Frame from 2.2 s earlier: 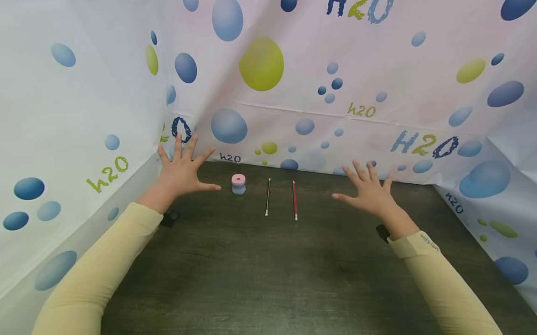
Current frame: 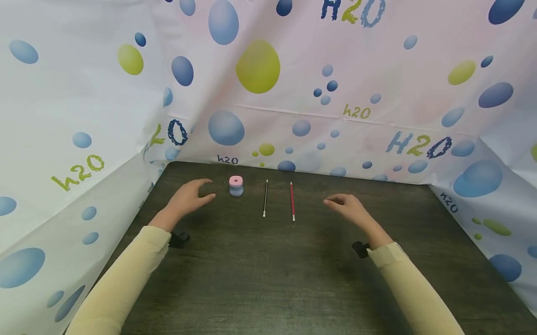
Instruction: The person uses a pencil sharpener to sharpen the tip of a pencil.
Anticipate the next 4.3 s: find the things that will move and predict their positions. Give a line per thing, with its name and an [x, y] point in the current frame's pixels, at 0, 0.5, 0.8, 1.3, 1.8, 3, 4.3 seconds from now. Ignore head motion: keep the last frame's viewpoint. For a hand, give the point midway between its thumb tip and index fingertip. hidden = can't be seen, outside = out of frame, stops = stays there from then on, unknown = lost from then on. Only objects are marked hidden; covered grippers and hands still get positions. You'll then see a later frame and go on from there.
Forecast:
left hand: [211, 189] [216, 190] [221, 188] [226, 182] [231, 183] stops
right hand: [325, 202] [320, 203] [314, 202] [304, 198] [298, 194] [290, 201] [297, 197]

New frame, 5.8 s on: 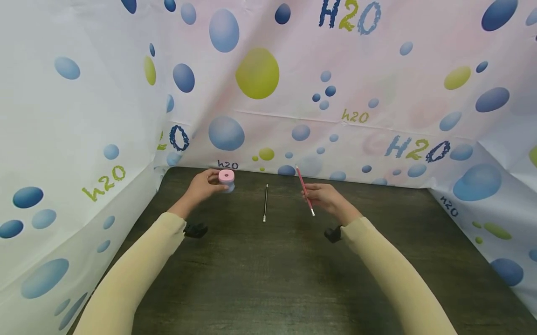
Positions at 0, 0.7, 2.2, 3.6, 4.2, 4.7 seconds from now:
pink and blue pencil sharpener: [227, 181] [226, 184] [239, 201] [250, 212] [251, 221] [256, 224]
red pencil: [305, 191] [310, 194] [314, 203] [292, 221] [293, 227] [290, 231]
left hand: [223, 181] [223, 184] [234, 200] [249, 212] [253, 220] [257, 223]
right hand: [304, 189] [309, 192] [315, 205] [294, 223] [294, 229] [288, 232]

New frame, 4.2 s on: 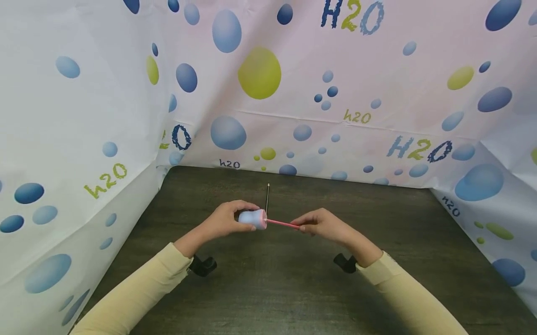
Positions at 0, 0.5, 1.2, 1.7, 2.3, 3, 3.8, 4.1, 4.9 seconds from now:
pink and blue pencil sharpener: [253, 220] [258, 223] [257, 223] [258, 221] [257, 216] [261, 209] [261, 208] [261, 212] [263, 212]
red pencil: [295, 226] [292, 230] [291, 223] [291, 225] [290, 215] [293, 212] [294, 214] stops
left hand: [255, 219] [259, 222] [254, 220] [256, 220] [253, 216] [252, 207] stops
right hand: [295, 228] [290, 231] [291, 224] [290, 224] [290, 217] stops

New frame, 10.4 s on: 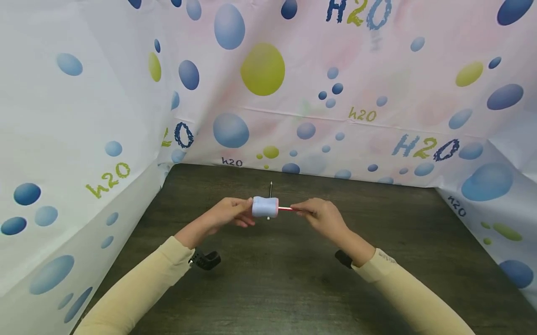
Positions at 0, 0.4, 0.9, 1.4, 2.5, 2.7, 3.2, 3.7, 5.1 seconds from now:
pink and blue pencil sharpener: [265, 207] [265, 212] [267, 220] [269, 218] [265, 214] [266, 213] [265, 219] [269, 221] [267, 215]
red pencil: [299, 210] [298, 213] [299, 225] [301, 218] [297, 223] [298, 218] [297, 215] [301, 225] [299, 214]
left hand: [255, 203] [257, 210] [260, 220] [258, 213] [259, 211] [255, 201] [258, 216] [263, 221] [260, 212]
right hand: [294, 212] [294, 214] [293, 226] [296, 221] [291, 223] [292, 220] [295, 216] [296, 225] [294, 215]

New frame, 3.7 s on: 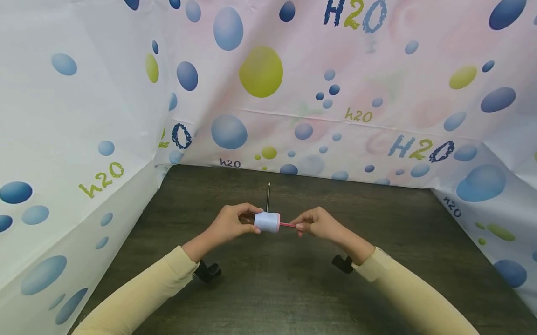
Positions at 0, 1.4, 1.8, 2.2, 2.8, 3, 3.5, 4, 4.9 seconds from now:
pink and blue pencil sharpener: [267, 222] [265, 216] [264, 217] [266, 214] [265, 215] [266, 217] [265, 217] [263, 212] [264, 217]
red pencil: [299, 226] [297, 215] [296, 222] [298, 217] [297, 212] [298, 216] [296, 223] [296, 214] [296, 222]
left hand: [261, 223] [258, 214] [259, 217] [254, 203] [256, 215] [257, 216] [257, 218] [250, 207] [257, 218]
right hand: [293, 227] [292, 216] [289, 221] [291, 218] [292, 214] [292, 218] [290, 223] [289, 216] [288, 223]

